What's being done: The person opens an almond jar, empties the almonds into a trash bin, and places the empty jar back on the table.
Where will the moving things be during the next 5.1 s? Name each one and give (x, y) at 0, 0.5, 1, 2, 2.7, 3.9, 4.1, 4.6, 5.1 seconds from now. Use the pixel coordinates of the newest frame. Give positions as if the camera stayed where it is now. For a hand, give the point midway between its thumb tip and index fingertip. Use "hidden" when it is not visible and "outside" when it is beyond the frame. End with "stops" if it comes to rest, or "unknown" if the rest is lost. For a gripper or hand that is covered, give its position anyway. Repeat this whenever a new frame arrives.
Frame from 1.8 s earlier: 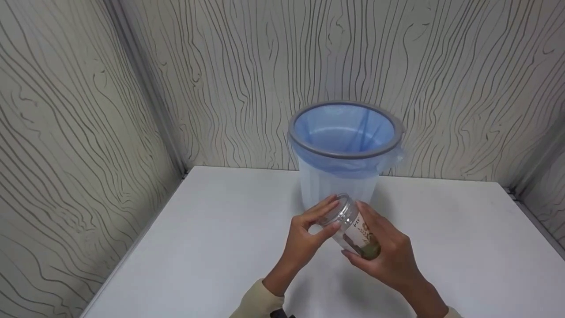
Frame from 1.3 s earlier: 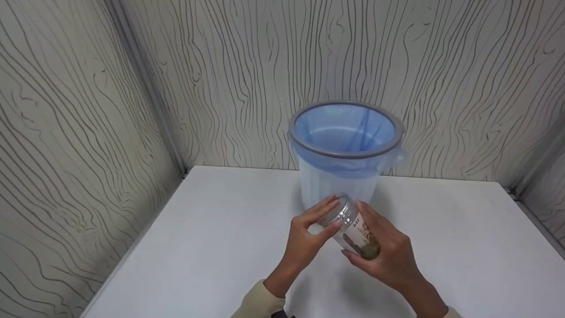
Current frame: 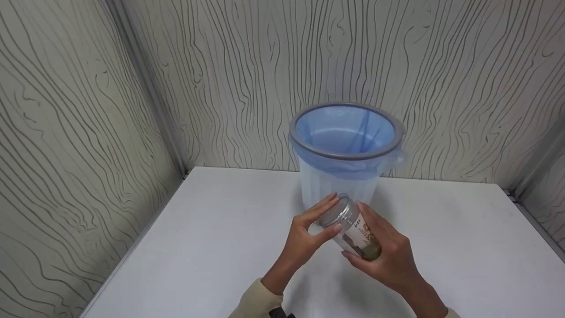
clear round jar lid: (337, 210) (338, 210) (337, 210) (336, 212) (334, 212) (334, 212) (334, 212) (330, 209) (326, 207)

